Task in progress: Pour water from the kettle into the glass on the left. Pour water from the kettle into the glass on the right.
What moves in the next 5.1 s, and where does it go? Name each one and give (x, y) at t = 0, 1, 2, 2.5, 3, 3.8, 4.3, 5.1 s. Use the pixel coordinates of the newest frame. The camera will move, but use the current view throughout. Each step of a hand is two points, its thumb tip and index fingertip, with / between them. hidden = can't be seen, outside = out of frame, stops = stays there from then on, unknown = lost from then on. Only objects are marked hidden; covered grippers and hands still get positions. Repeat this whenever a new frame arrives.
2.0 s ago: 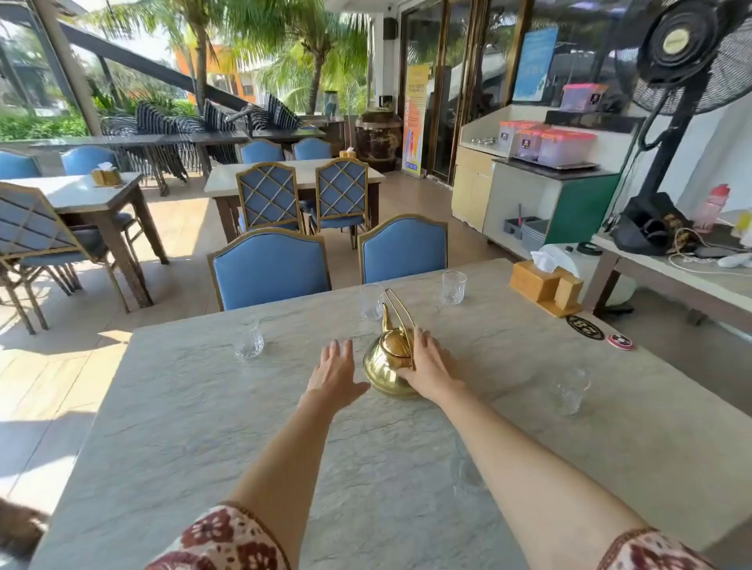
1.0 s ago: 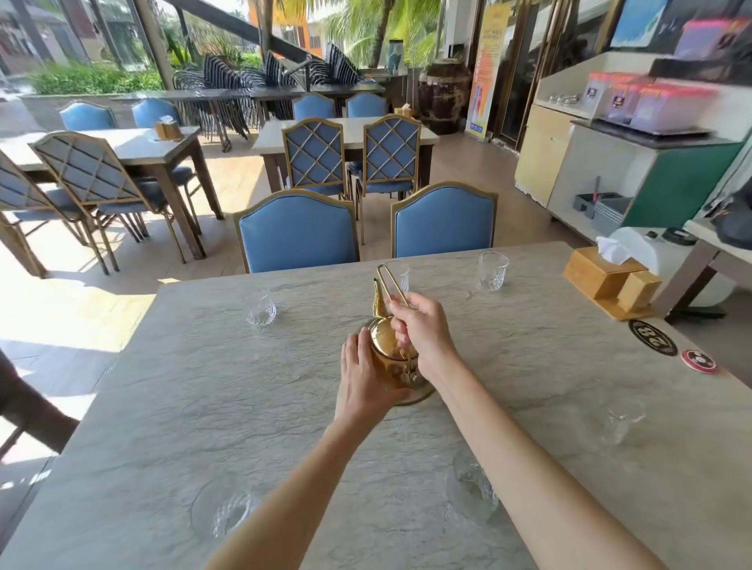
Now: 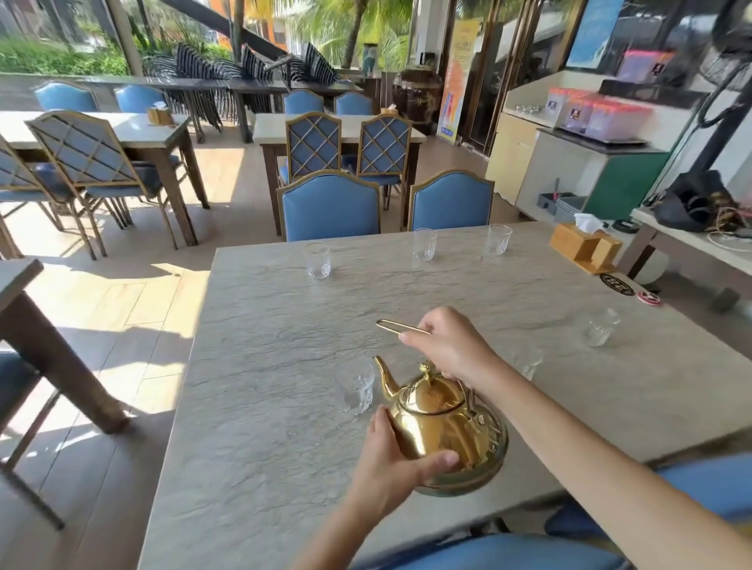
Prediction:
golden kettle: (447, 430) (436, 432) (438, 428) (438, 440) (431, 447) (536, 434) (638, 415) (646, 404)
left hand: (465, 460)/(412, 409) (438, 426)/(404, 435) (442, 426)/(407, 418) (446, 441)/(404, 429) (436, 448)/(396, 433) (562, 459)/(499, 398) (662, 419)/(591, 398) (671, 396)/(597, 399)
right hand: (400, 335)/(421, 348) (373, 329)/(389, 334) (370, 324)/(384, 327) (374, 330)/(390, 338) (376, 332)/(388, 341) (501, 313)/(533, 336) (585, 310)/(614, 322) (577, 308)/(604, 318)

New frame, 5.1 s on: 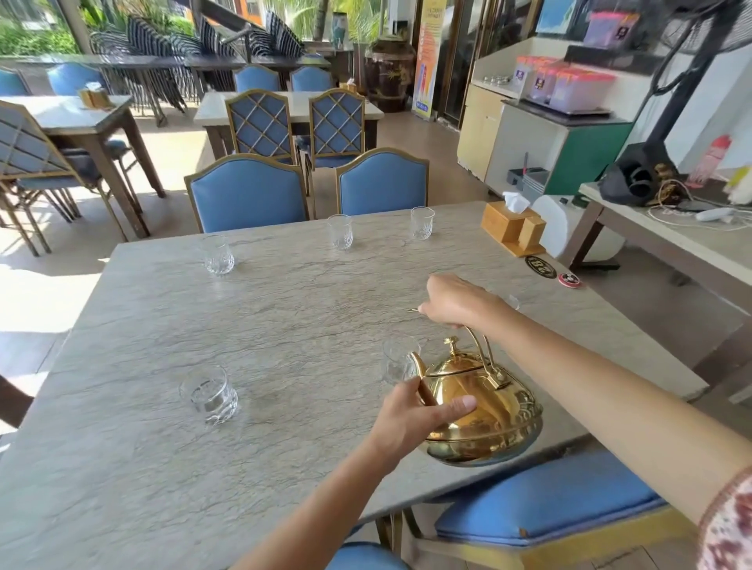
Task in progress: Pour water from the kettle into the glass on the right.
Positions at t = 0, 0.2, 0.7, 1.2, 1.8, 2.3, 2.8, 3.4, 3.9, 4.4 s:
golden kettle: (478, 407) (478, 406) (478, 406) (477, 405) (476, 404) (466, 417) (551, 356) (615, 319) (618, 313) (619, 311)
left hand: (481, 403)/(443, 400) (478, 400)/(445, 399) (467, 401)/(439, 400) (469, 391)/(439, 401) (469, 387)/(436, 399) (468, 413)/(433, 403) (575, 363)/(520, 334) (635, 310)/(583, 324) (629, 298)/(585, 318) (624, 294)/(593, 313)
right hand: (426, 303)/(443, 315) (425, 303)/(442, 313) (419, 301)/(433, 307) (421, 302)/(432, 306) (423, 299)/(434, 299) (428, 307)/(443, 319) (518, 260)/(545, 272) (553, 248)/(577, 255) (549, 249)/(572, 254) (542, 248)/(562, 255)

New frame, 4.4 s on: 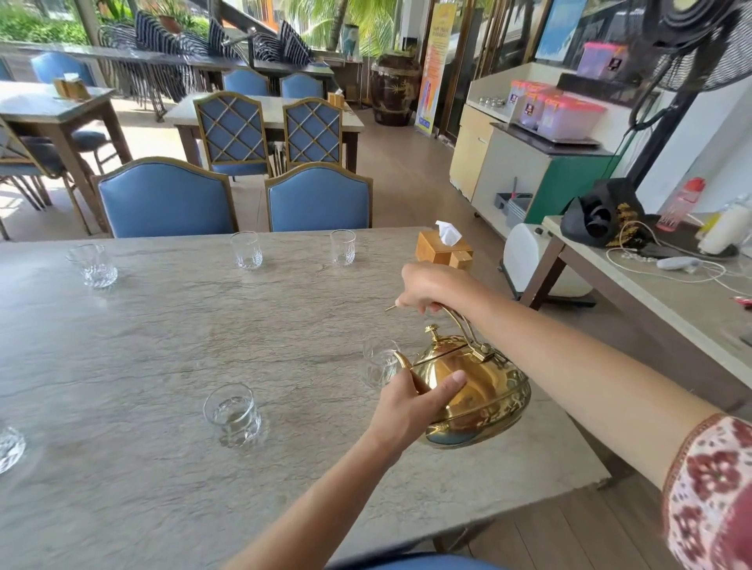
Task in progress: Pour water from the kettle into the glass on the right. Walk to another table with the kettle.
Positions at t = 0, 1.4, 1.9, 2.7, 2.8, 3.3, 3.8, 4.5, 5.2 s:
golden kettle: (466, 391) (462, 389) (455, 397) (715, 439) outside (731, 355) (627, 253) (505, 177) (404, 133)
left hand: (463, 373)/(432, 391) (454, 366)/(424, 387) (454, 386)/(419, 396) (720, 479)/(641, 374) outside/(684, 376) (737, 382)/(665, 323) (625, 275)/(585, 242) (512, 183)/(472, 178) (406, 144)/(388, 131)
right hand: (400, 300)/(424, 311) (397, 297)/(424, 307) (402, 300)/(423, 309) (722, 376)/(725, 387) outside (735, 313)/(727, 315) (627, 221)/(624, 223) (496, 154)/(496, 154) (393, 113)/(391, 116)

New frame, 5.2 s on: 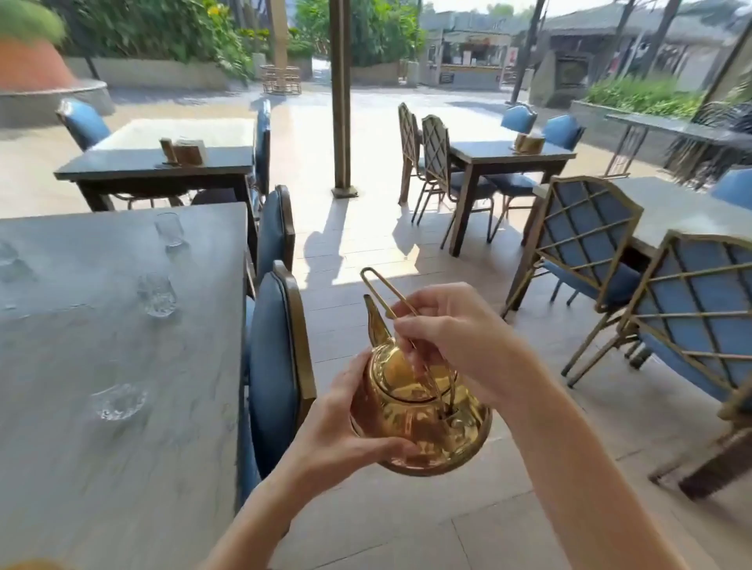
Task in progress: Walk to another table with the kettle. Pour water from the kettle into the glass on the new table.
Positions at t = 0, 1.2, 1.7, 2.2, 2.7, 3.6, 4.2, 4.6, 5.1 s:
golden kettle: (419, 409) (205, 261) (187, 263) (173, 256) (164, 262) stops
left hand: (421, 443)/(387, 353) (220, 264)/(142, 281) (185, 256)/(147, 292) (181, 245)/(169, 266) (162, 258)/(168, 261) (162, 246)/(165, 269) stops
right hand: (395, 322)/(387, 324) (151, 231)/(154, 239) (111, 255)/(131, 249) (85, 272)/(78, 276) (62, 291)/(75, 289) (58, 301)/(76, 288) stops

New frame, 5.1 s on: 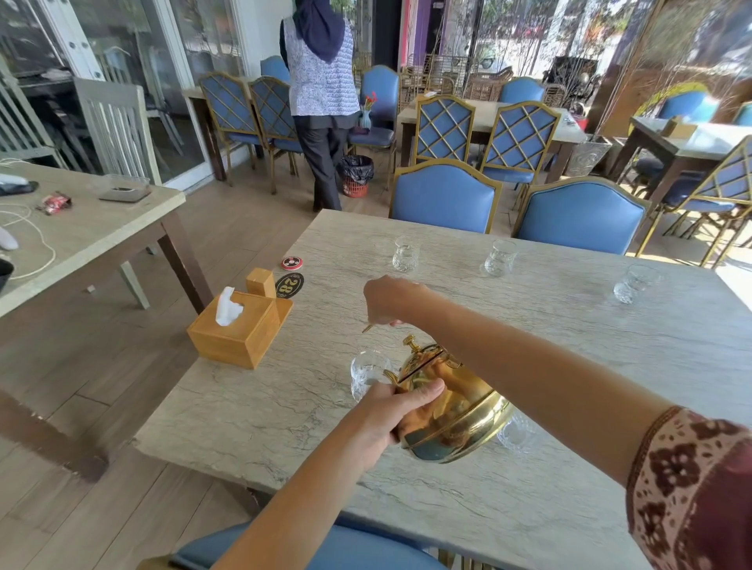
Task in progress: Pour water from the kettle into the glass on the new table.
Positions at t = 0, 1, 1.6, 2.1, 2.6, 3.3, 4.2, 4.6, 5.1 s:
golden kettle: (451, 403) (613, 472) (663, 517) (671, 511) (663, 501) (653, 492) (650, 496) (637, 524) outside
left hand: (449, 390)/(436, 402) (630, 491)/(555, 401) (677, 512)/(611, 474) (668, 483)/(634, 488) (662, 463)/(638, 477) (656, 452)/(639, 474) (655, 460)/(626, 478) (675, 541)/(603, 476) outside
right hand: (389, 308)/(386, 313) (562, 328)/(589, 357) (587, 369)/(593, 372) (586, 361)/(596, 364) (573, 357)/(579, 360) (556, 357)/(565, 354) (560, 356)/(570, 352) (604, 380)/(609, 385) outside

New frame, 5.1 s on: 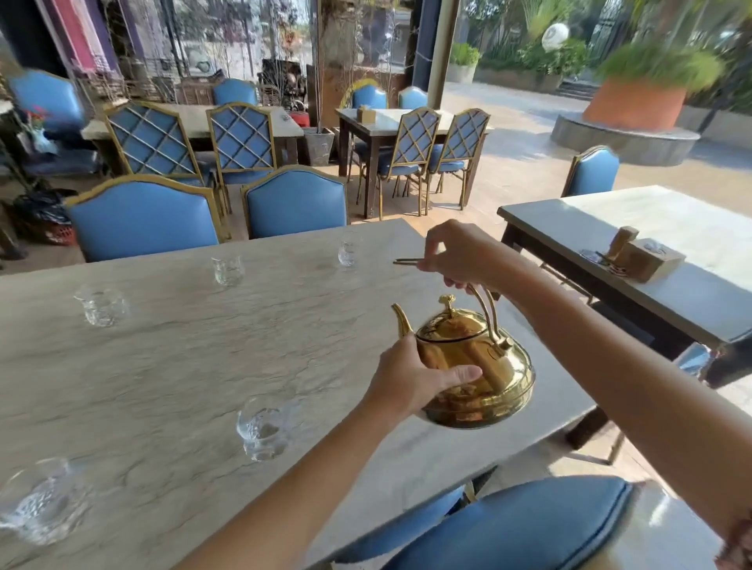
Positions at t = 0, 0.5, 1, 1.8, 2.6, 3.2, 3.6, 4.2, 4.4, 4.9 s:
golden kettle: (470, 368) (541, 350) (534, 338) (529, 325) (533, 333) (533, 328) (534, 329) (523, 326) (445, 313) (270, 324)
left hand: (482, 364)/(438, 341) (562, 330)/(514, 343) (534, 324)/(535, 342) (533, 304)/(529, 320) (541, 314)/(536, 328) (545, 312)/(521, 319) (545, 315)/(515, 321) (541, 327)/(486, 312) (454, 325)/(404, 294) (281, 350)/(221, 297)
right hand: (418, 262)/(427, 264) (459, 287)/(479, 288) (449, 293)/(454, 289) (444, 283)/(443, 272) (445, 292)/(440, 277) (449, 291)/(448, 278) (447, 293)/(453, 280) (456, 260)/(463, 260) (401, 239)/(411, 237) (250, 267)/(249, 267)

